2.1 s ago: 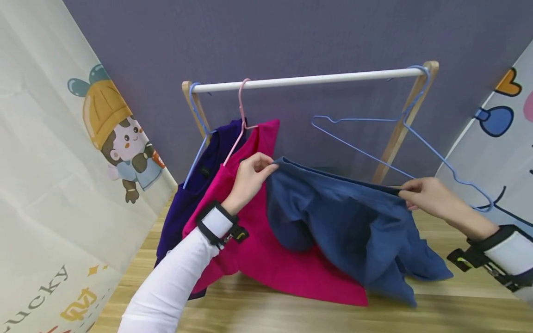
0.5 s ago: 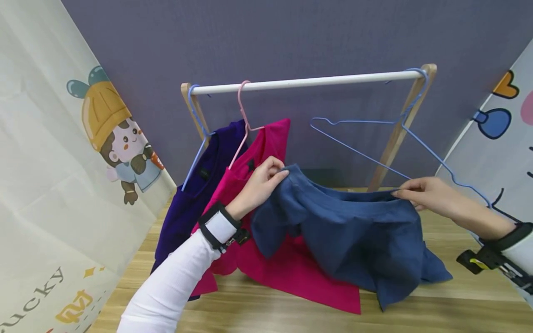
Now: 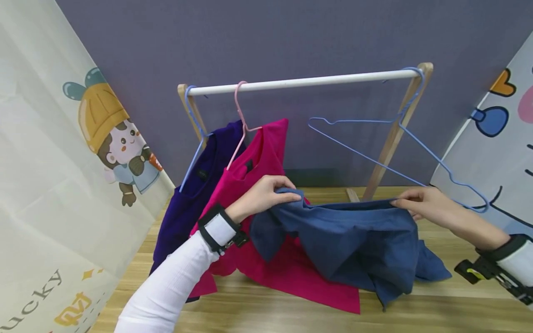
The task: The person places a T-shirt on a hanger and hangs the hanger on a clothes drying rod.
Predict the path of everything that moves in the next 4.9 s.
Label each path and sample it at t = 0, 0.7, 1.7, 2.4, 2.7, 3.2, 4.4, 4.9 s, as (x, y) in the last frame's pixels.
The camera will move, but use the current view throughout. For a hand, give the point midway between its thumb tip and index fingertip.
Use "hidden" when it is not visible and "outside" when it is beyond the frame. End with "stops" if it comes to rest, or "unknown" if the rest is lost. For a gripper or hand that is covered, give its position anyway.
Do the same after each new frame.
slate blue T-shirt: (350, 242) (345, 251) (343, 258) stops
light blue wire hanger: (399, 126) (399, 126) (395, 123) (410, 137) (428, 153) (439, 183) hidden (394, 189)
left hand: (301, 197) (308, 202) (305, 203) (299, 197) (296, 195) (289, 189) (302, 200) (305, 205)
right hand: (396, 203) (413, 165) (429, 143) (444, 160) (464, 175) (483, 197) unknown

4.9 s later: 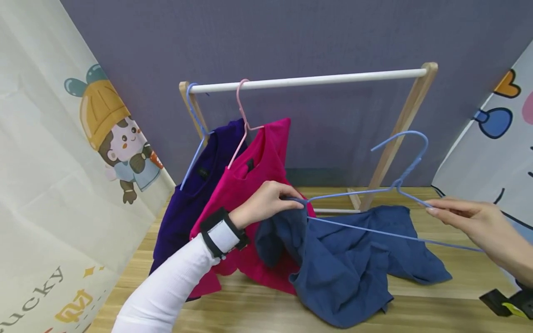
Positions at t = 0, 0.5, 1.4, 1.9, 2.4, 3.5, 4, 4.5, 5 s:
slate blue T-shirt: (343, 259) (343, 259) (346, 260) (337, 262) (342, 249) (348, 245) (355, 238) (357, 234) (358, 240)
light blue wire hanger: (396, 190) (369, 194) (332, 196) (327, 189) (324, 186) (301, 178) (298, 178) (311, 186) (322, 187)
left hand: (306, 205) (314, 205) (331, 200) (326, 190) (323, 187) (300, 181) (297, 182) (311, 191) (323, 190)
right hand: (433, 206) (405, 207) (364, 206) (337, 245) (316, 288) (397, 252) (441, 227) (424, 195) (386, 192)

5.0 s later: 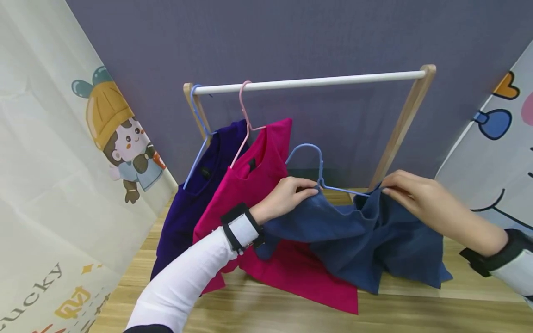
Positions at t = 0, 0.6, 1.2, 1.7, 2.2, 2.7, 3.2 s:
slate blue T-shirt: (358, 239) (354, 242) (359, 238) (353, 250) (353, 245) (363, 210) (365, 193)
light blue wire hanger: (322, 187) (330, 189) (359, 182) (364, 216) (356, 186) (380, 123) (387, 103)
left hand: (323, 190) (329, 190) (312, 193) (311, 191) (302, 166) (297, 178) (296, 187)
right hand: (385, 192) (370, 202) (396, 204) (411, 270) (393, 253) (395, 189) (395, 157)

